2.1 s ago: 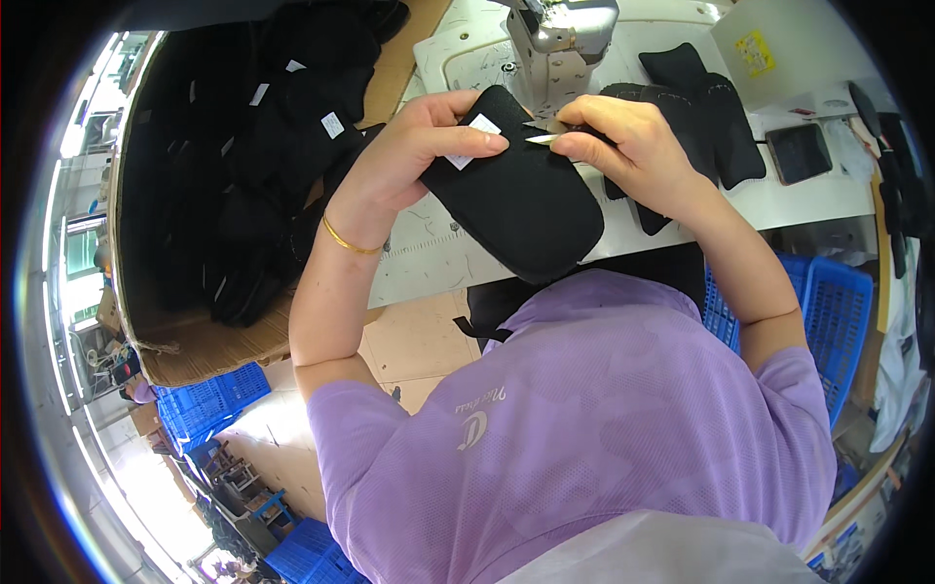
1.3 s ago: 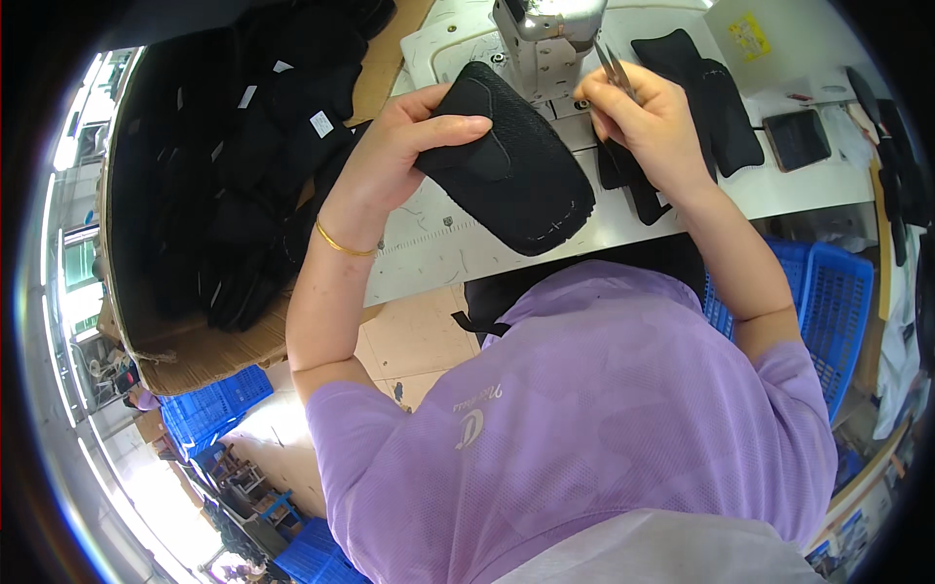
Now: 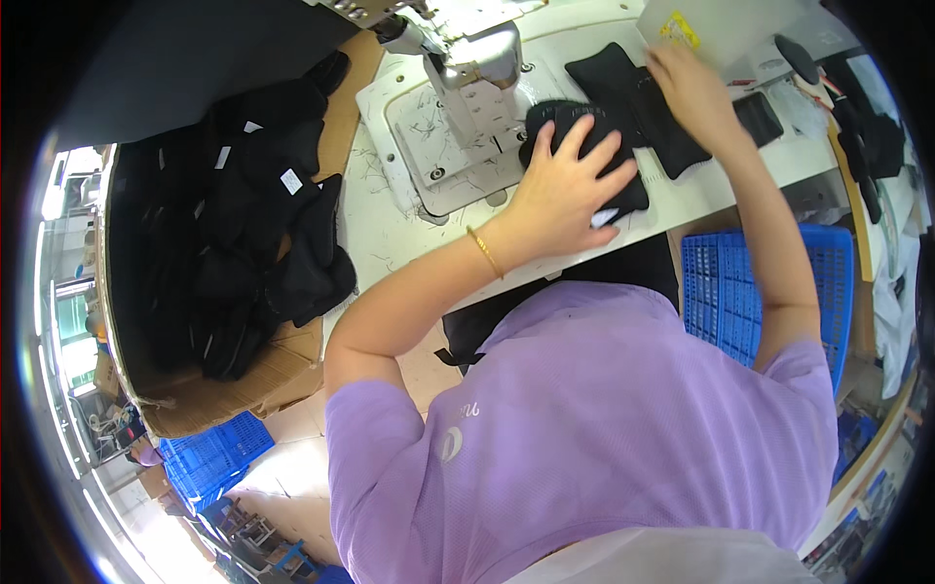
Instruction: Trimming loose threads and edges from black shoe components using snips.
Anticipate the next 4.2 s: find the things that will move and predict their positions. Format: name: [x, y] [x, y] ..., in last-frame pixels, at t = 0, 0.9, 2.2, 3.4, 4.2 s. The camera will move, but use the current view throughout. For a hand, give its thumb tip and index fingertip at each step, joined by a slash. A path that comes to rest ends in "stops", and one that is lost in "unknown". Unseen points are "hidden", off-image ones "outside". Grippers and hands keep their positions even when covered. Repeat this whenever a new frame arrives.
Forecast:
metal thread snips: [566, 126] [611, 105] [522, 118] [500, 88] [505, 67]
black shoe tongue with white label: [581, 149] [389, 219] stops
black shoe tongue with white label: [666, 124] [504, 176] [410, 99] [416, 99] [384, 76]
black shoe tongue with white label: [605, 76] [471, 236] [502, 225] stops
black shoe tongue with white label: [621, 201] [414, 259] stops
black shoe tongue: [532, 152] [342, 238] hidden hidden hidden
left hand: [607, 225]/[631, 168] [517, 231]/[472, 170] [426, 142]/[429, 119] [407, 112]/[426, 80] [424, 119]/[437, 80]
right hand: [648, 62]/[653, 54] [571, 101]/[579, 103] [481, 129]/[498, 173] [470, 101]/[473, 139] [476, 77]/[476, 121]

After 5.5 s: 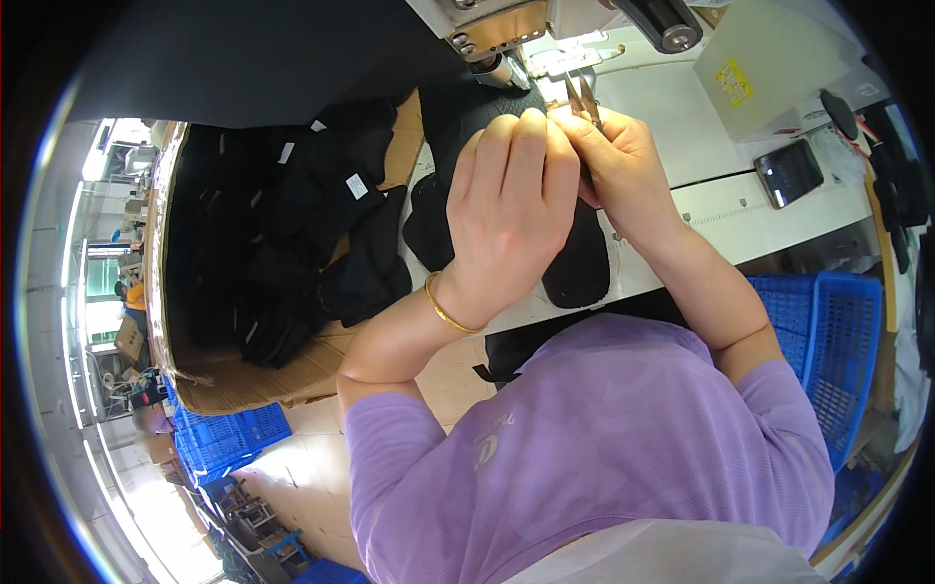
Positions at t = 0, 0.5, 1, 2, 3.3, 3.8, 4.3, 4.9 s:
metal thread snips: [584, 104] [583, 102] [588, 188] [589, 176] hidden [609, 168] [590, 157] [576, 118]
black shoe tongue with white label: [475, 114] [472, 109] [471, 110] [528, 225] hidden hidden hidden hidden
black shoe tongue with white label: [577, 260] [577, 260] [577, 260] [577, 260] [578, 253] [516, 174] [508, 130] [501, 126]
left hand: [547, 161]/[548, 138] [535, 160]/[552, 131] [465, 139]/[471, 102] [498, 190]/[506, 180] [579, 246]/[577, 196] [501, 113]/[501, 95] [446, 68]/[451, 61] [473, 131]/[500, 104]
right hand: [560, 110]/[563, 156] [561, 110]/[559, 153] [565, 160]/[555, 183] [562, 198]/[564, 209] [665, 61]/[680, 85] [567, 169]/[589, 193] [556, 152]/[573, 192] [543, 124]/[539, 167]

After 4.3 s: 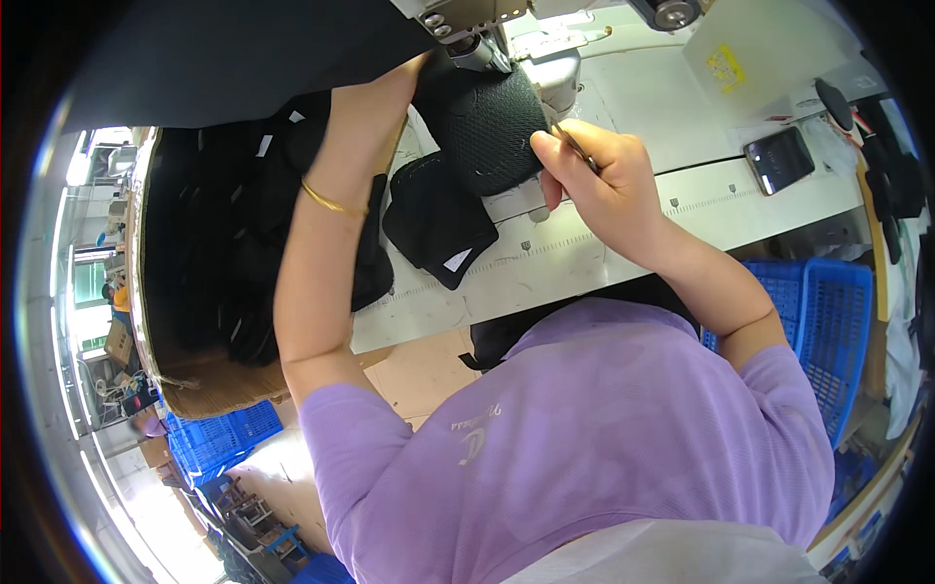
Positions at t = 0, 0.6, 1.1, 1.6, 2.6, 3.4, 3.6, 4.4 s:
metal thread snips: [571, 145] [556, 104] [562, 99] [568, 91] [580, 110] [544, 172] [590, 237] [575, 187]
black shoe tongue with white label: [482, 120] [474, 114] [445, 96] [461, 126] [482, 105] [516, 231] [494, 198] [525, 227]
left hand: [421, 56]/[426, 49] [449, 120]/[476, 91] [468, 132]/[483, 95] [504, 175]/[510, 162] [504, 122]/[491, 89] [490, 191]/[503, 164] [468, 169]/[491, 145] [499, 187]/[508, 183]
right hand: [535, 140]/[554, 181] [521, 111]/[518, 156] [523, 101]/[524, 148] [528, 101]/[536, 151] [549, 98]/[526, 133] [546, 197]/[553, 173] [554, 242]/[563, 207] [553, 202]/[551, 200]

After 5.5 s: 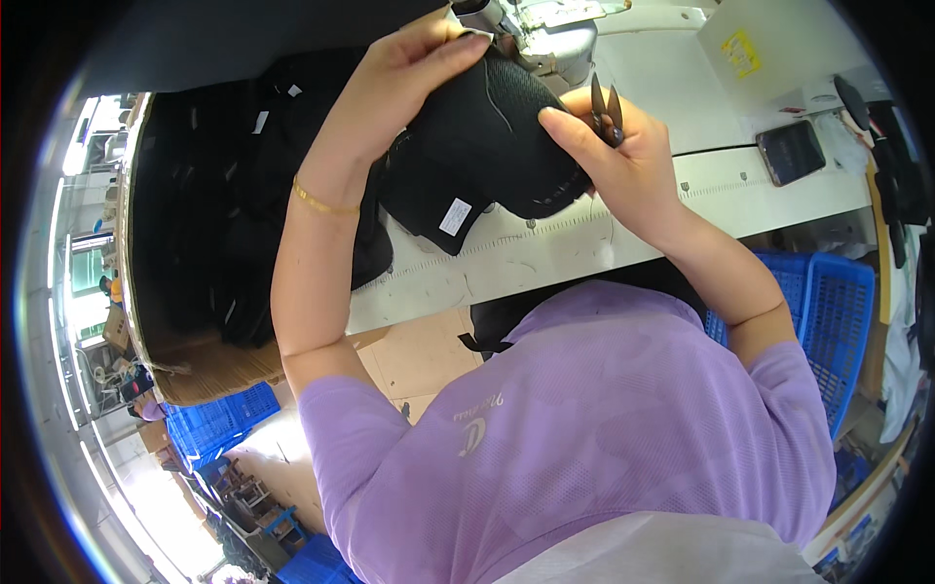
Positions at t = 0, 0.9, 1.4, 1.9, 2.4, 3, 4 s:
metal thread snips: [606, 117] [593, 109] [581, 70] [587, 66] [593, 62] [596, 62] [538, 144]
black shoe tongue with white label: [511, 131] [493, 81] [486, 61] [472, 49] [476, 80] [460, 62] [513, 204]
left hand: [449, 47]/[468, 43] [482, 109]/[497, 87] [468, 80]/[486, 47] [524, 90]/[500, 68] [534, 125]/[541, 99] [531, 110]/[545, 79] [489, 151]/[511, 139]
right hand: [547, 121]/[554, 133] [549, 106]/[545, 154] [538, 69]/[520, 107] [544, 66]/[541, 117] [551, 63]/[559, 113] [560, 62]/[555, 113] [540, 165]/[551, 149]

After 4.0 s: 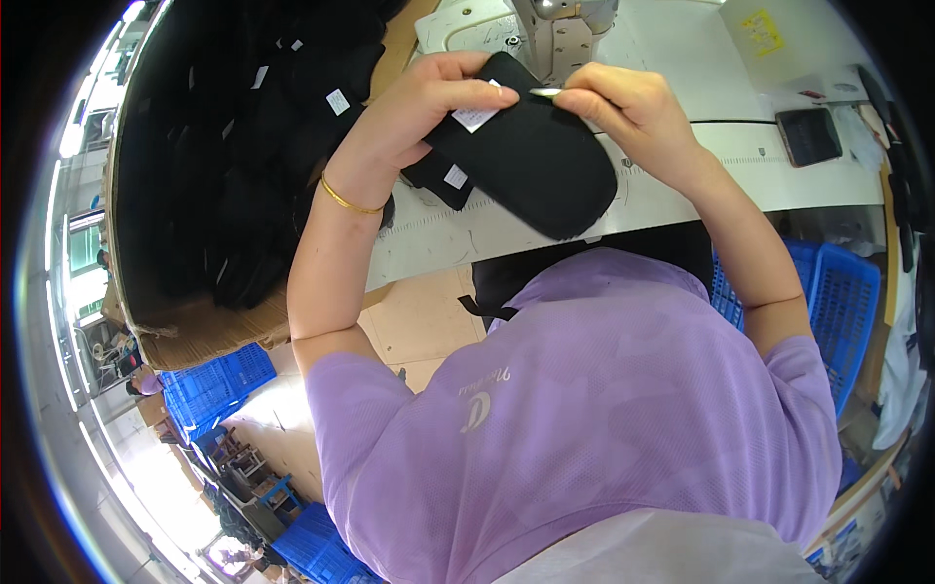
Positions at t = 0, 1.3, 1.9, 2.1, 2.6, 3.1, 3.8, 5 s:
metal thread snips: [555, 93] outside [623, 42] [619, 31] [625, 64] [605, 19] [607, 17] [627, 34]
black shoe tongue with white label: [441, 175] [435, 121] [514, 45] [510, 41] [517, 25] [514, 11] outside outside
left hand: [503, 97]/[526, 89] [461, 165]/[443, 108] outside outside [490, 56]/[520, 31] [470, 35]/outside [522, 41]/[502, 4] [510, 36]/outside
right hand: [557, 114]/[568, 101] outside/[684, 22] [571, 40]/[603, 83] [570, 29]/[600, 80] [573, 58]/[586, 110] [556, 12]/[553, 58] [558, 8]/[556, 60] [590, 17]/[560, 50]

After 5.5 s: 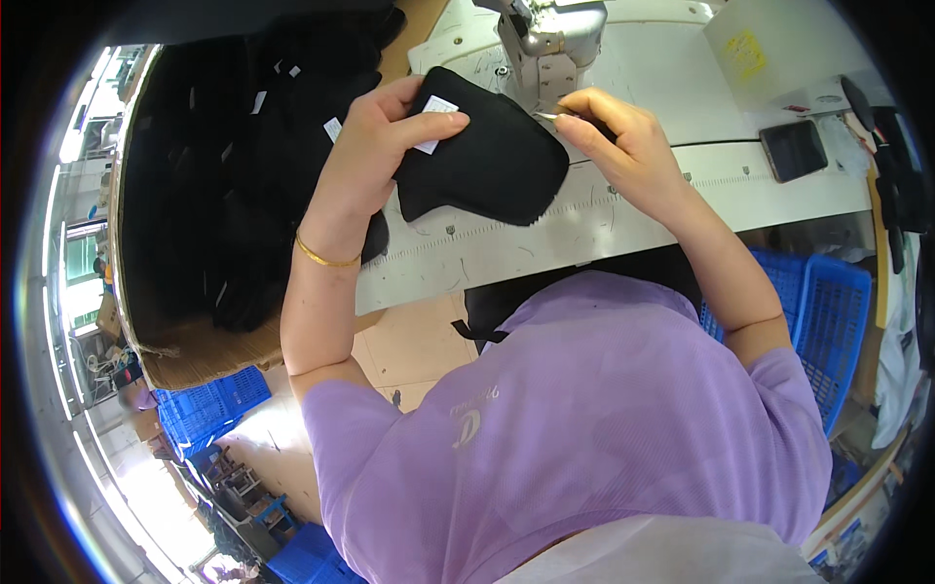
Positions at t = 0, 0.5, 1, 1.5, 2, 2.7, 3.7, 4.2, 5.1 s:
metal thread snips: [570, 117] [624, 97] [617, 121] [583, 161] [628, 150] [600, 171] [645, 154] [636, 187] [621, 194]
black shoe tongue with white label: [489, 153] [509, 169] [513, 190] [528, 203] [514, 190] [535, 207] [552, 204] [542, 200] [548, 219]
left hand: [460, 114]/[464, 104] [484, 139]/[492, 123] [496, 156]/[497, 143] [507, 163]/[511, 147] [479, 149]/[490, 133] [510, 161]/[531, 145] [529, 164]/[540, 143] [516, 157]/[535, 138] [533, 177]/[559, 160]
right hand: [559, 122]/[563, 119] [607, 109]/[592, 116] [586, 127]/[593, 116] [561, 168]/[574, 158] [623, 151]/[619, 145] [591, 180]/[594, 164] [615, 156]/[618, 169] [623, 188]/[605, 182] [609, 207]/[599, 190]

